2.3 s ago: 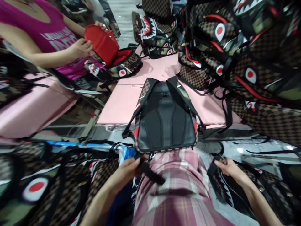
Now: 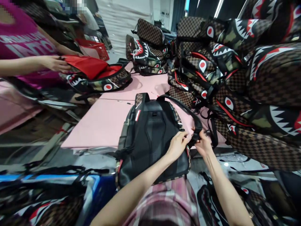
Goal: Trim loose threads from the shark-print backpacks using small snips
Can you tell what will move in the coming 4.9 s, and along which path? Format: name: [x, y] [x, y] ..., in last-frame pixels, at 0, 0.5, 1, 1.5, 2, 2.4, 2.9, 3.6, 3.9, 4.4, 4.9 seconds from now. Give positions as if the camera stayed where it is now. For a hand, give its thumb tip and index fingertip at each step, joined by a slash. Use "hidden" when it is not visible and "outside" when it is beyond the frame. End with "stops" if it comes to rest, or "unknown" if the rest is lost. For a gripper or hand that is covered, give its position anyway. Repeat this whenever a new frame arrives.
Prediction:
checkered shark-print backpack with black padded back: [153, 139] [155, 141] [156, 143] [156, 143] [156, 143] [156, 143] [155, 142] [155, 145] [154, 150] [155, 152] [159, 141]
small black thread snips: [209, 136] [209, 136] [209, 136] [209, 136] [211, 142] [208, 146] [205, 146] [186, 149] [175, 166] [194, 132] [184, 112]
left hand: [189, 139]/[191, 138] [192, 141]/[194, 138] [188, 140]/[190, 143] [194, 144]/[194, 145] [191, 144]/[193, 147] [192, 145]/[194, 147] [194, 146]/[195, 148] [117, 141]/[112, 138] [134, 158]/[129, 161] [125, 145]/[121, 141] [157, 121]/[159, 119]
right hand: [199, 130]/[196, 129] [199, 130]/[197, 129] [197, 134]/[195, 133] [198, 135]/[196, 135] [203, 144]/[204, 140] [202, 148]/[204, 149] [202, 149]/[204, 151] [180, 152]/[181, 152] [170, 167]/[172, 168] [188, 134]/[187, 132] [182, 115]/[184, 113]

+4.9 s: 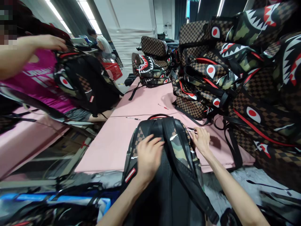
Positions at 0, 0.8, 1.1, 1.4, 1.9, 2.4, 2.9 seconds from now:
checkered shark-print backpack with black padded back: [165, 175] [165, 168] [165, 168] [165, 169] [165, 169] [168, 168] [170, 168]
small black thread snips: [193, 131] [190, 130] [190, 130] [190, 130] [191, 131] [200, 131] [194, 132]
left hand: [161, 147]/[164, 143] [182, 136]/[181, 134] [183, 136]/[181, 134] [182, 136]/[181, 134] [183, 137]/[181, 135] [186, 131]/[186, 130] [182, 128]/[183, 131]
right hand: [192, 132]/[194, 129] [190, 131]/[191, 129] [190, 132]/[191, 130] [190, 132]/[191, 130] [189, 132]/[189, 131] [198, 133]/[198, 131] [194, 133]/[192, 132]

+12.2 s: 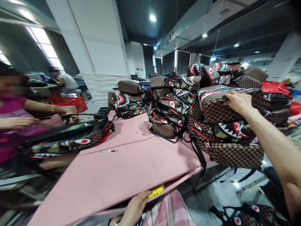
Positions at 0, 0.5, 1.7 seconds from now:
small black thread snips: [226, 100] [215, 102] [153, 208]
checkered camo shark-print backpack: [228, 104] [225, 108] [148, 187]
left hand: [147, 198]/[153, 193] [129, 214]/[134, 207] [117, 214]/[125, 209]
right hand: [223, 103]/[226, 95] [215, 102]/[216, 97] [154, 197]/[145, 193]

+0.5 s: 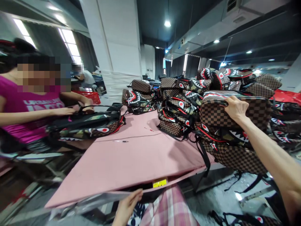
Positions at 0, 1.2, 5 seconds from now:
small black thread snips: [225, 104] [169, 185] hidden
checkered camo shark-print backpack: [234, 110] [159, 171] [154, 168]
left hand: [140, 194]/[143, 190] [132, 190]/[139, 187] unknown
right hand: [225, 103]/[226, 99] [167, 177]/[160, 172] [182, 174]/[180, 172]

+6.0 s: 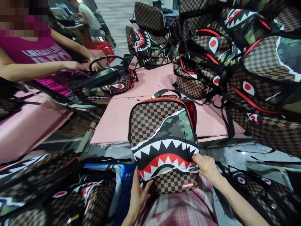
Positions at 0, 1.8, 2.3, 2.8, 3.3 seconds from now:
checkered camo shark-print backpack: [165, 146] [165, 147] [166, 149] [154, 140] [153, 139]
left hand: [151, 178]/[140, 166] [179, 155]/[180, 139] [180, 163]/[186, 146] [176, 157]/[179, 148] [176, 190]/[184, 188]

